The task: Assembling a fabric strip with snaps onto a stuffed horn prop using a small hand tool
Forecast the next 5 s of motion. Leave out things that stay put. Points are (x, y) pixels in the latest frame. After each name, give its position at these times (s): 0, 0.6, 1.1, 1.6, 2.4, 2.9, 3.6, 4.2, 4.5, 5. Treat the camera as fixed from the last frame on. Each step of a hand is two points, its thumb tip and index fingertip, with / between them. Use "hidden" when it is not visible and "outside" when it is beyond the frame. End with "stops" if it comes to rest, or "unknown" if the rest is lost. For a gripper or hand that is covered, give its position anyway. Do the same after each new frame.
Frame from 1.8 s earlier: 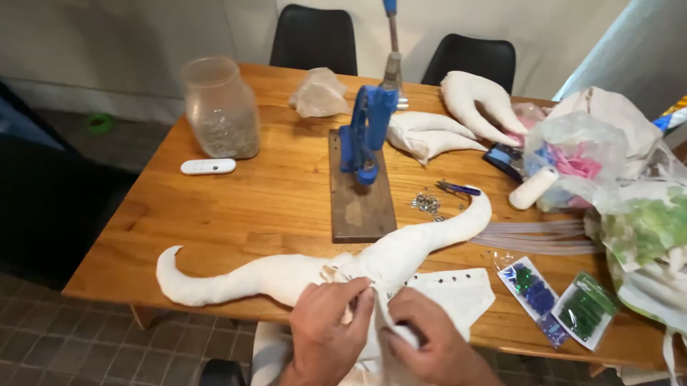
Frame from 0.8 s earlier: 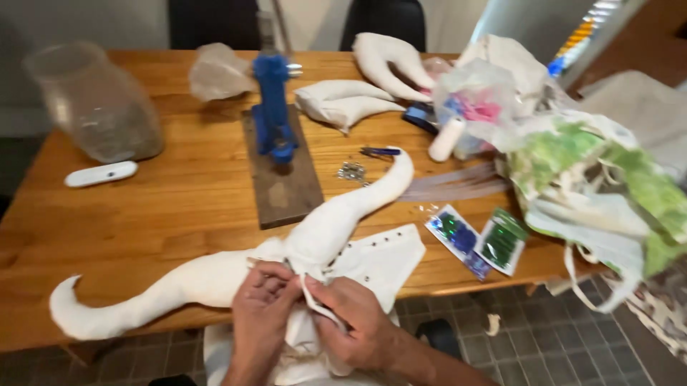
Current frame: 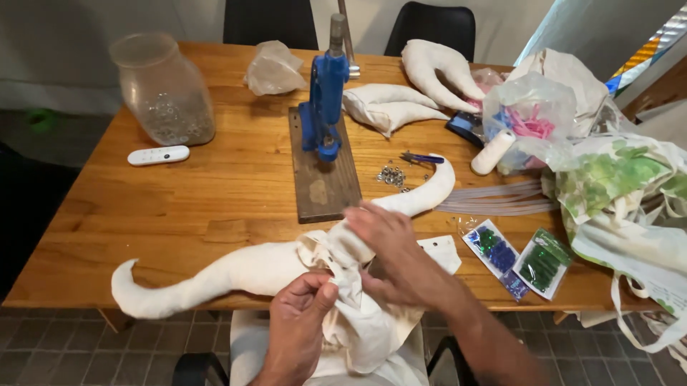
white fabric hood with stuffed horns and snaps: (335, 266) (373, 245) (537, 249) (383, 225) (363, 216) (358, 212) (356, 211) stops
left hand: (334, 287)/(334, 285) (374, 363)/(387, 351) (503, 374)/(550, 335) (342, 164)/(344, 163) (328, 140)/(325, 137) (328, 138)/(325, 128) (327, 144)/(327, 133) (326, 141)/(326, 132) (324, 162)/(319, 148) (312, 139)/(310, 129)
right hand: (361, 276)/(348, 223) (389, 258)/(425, 193) (514, 244)/(522, 237) (395, 211)/(420, 167) (334, 135)/(335, 135) (336, 133)/(339, 135) (338, 136)/(342, 139) (325, 130)/(334, 134) stops

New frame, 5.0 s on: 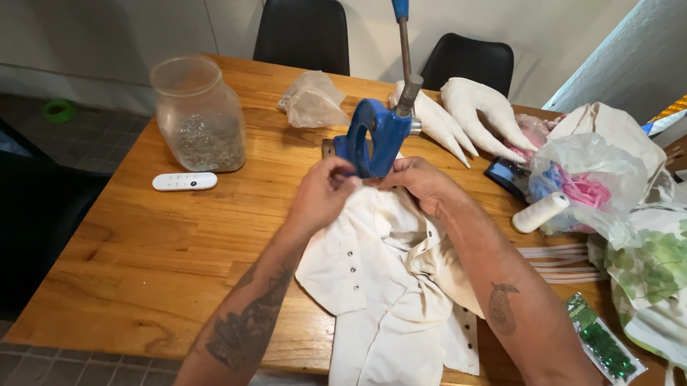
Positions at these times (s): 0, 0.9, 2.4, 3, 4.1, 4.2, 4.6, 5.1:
white fabric hood with stuffed horns and snaps: (393, 268) (395, 253) (391, 277) (403, 273) (412, 291) (413, 295) (409, 292) (417, 293)
blue-handled metal lever of the hand press: (405, 43) (404, 36) (483, 186) (461, 49) (444, 90) stops
left hand: (355, 185)/(353, 173) (373, 189)/(370, 181) (366, 200)/(357, 175) (354, 193)/(355, 188) (353, 249)/(355, 232) (341, 257)/(346, 241) (308, 268)/(312, 265) (354, 303)/(350, 271)
right hand: (370, 184)/(383, 180) outside (592, 192)/(513, 197) outside (416, 238)/(408, 236) (418, 246)/(411, 247) (439, 246)/(443, 219) (439, 286)/(439, 276)

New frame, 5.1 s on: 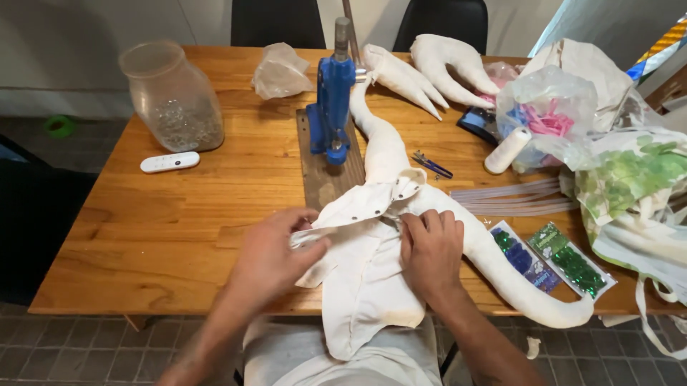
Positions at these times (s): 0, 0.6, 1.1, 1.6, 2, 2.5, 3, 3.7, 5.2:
white fabric hood with stuffed horns and snaps: (381, 231) (391, 226) (386, 222) (384, 225) (384, 218) (396, 221) (391, 222) (400, 222) (393, 224)
left hand: (320, 243)/(316, 217) (334, 236)/(333, 218) (352, 207)/(352, 205) (352, 211)/(353, 211) (355, 219)/(357, 223) (380, 225)/(380, 194) (366, 190)/(375, 214) (377, 253)/(368, 232) (376, 235)/(373, 229)
right hand: (404, 225)/(403, 216) (412, 237)/(417, 237) (399, 240)/(406, 233) (397, 227)/(410, 226) (381, 244)/(392, 246) (403, 252)/(410, 251) (403, 247)/(398, 226) (386, 249)/(385, 230) (381, 272)/(376, 251)

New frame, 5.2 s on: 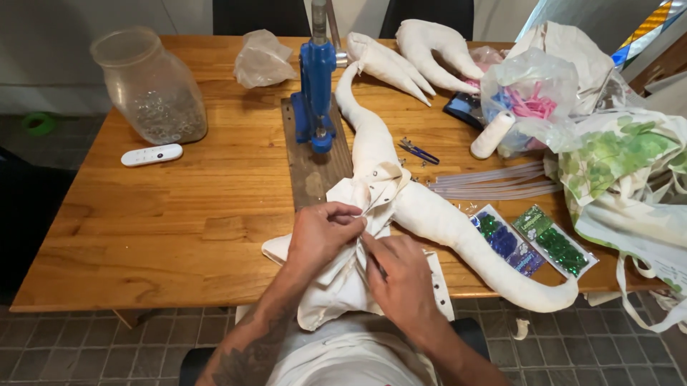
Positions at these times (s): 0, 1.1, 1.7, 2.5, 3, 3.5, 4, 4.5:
white fabric hood with stuffed horns and snaps: (381, 209) (362, 220) (367, 211) (372, 208) (378, 206) (383, 202) (379, 205) (373, 209)
left hand: (364, 221)/(362, 215) (354, 201)/(339, 188) (325, 210)/(317, 205) (341, 251)/(331, 241) (312, 220)/(308, 218) (349, 245)/(344, 213) (364, 216)/(359, 210) (316, 237)/(315, 228)
right hand: (370, 257)/(364, 236) (362, 198)/(359, 187) (378, 186)/(379, 182) (396, 176)/(396, 177) (395, 183)/(396, 180) (392, 193)/(389, 185) (392, 189)/(389, 183) (395, 186)/(395, 183)

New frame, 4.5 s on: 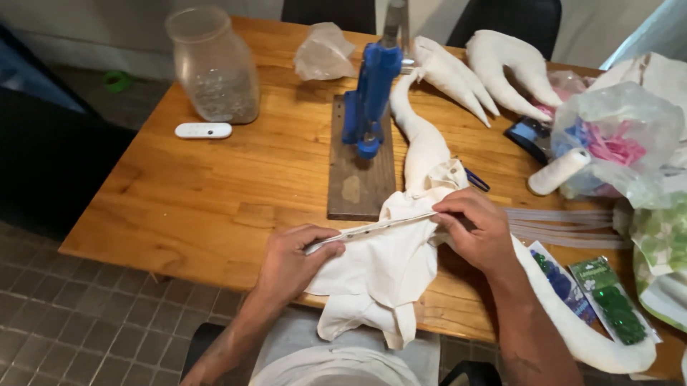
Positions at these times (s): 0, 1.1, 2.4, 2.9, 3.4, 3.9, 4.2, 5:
white fabric hood with stuffed horns and snaps: (406, 231) (419, 227) (418, 229) (415, 231) (412, 232) (416, 234) (415, 236) (423, 232)
left hand: (340, 246)/(341, 237) (328, 242)/(326, 239) (410, 224)/(411, 219) (404, 220)/(405, 214) (405, 224)/(413, 211) (407, 220)/(414, 209) (406, 221)/(411, 214) (405, 216)/(406, 210)
right hand: (434, 211)/(434, 208) (439, 212)/(446, 190) (429, 209)/(427, 203) (425, 209)/(423, 204) (425, 210)/(421, 207) (431, 210)/(421, 208) (429, 209)/(420, 209) (471, 168)/(477, 147)

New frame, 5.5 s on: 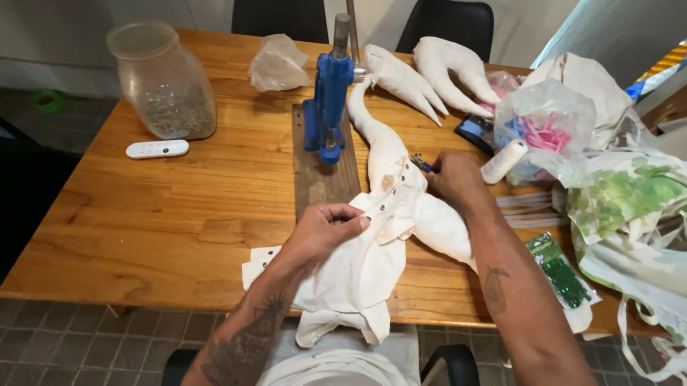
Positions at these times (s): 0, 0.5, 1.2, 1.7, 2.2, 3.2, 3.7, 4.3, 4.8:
small blue thread snips: (424, 164) (435, 165) (387, 235) (390, 241) (389, 243) (407, 234) (414, 256) (404, 242) (395, 257)
left hand: (366, 221)/(365, 216) (367, 233)/(365, 226) (369, 245)/(367, 240) (371, 248)/(370, 242) (372, 246)/(370, 242) (371, 250)/(369, 239) (361, 239)/(363, 240) (357, 244)/(357, 244) (356, 251)/(355, 247)
right hand: (429, 172)/(435, 169) (453, 181)/(447, 150) (386, 259)/(387, 235) (382, 260)/(385, 241) (382, 264)/(386, 242) (380, 243)/(378, 231) (399, 258)/(392, 257) (383, 265)/(390, 246) (372, 268)/(376, 262)

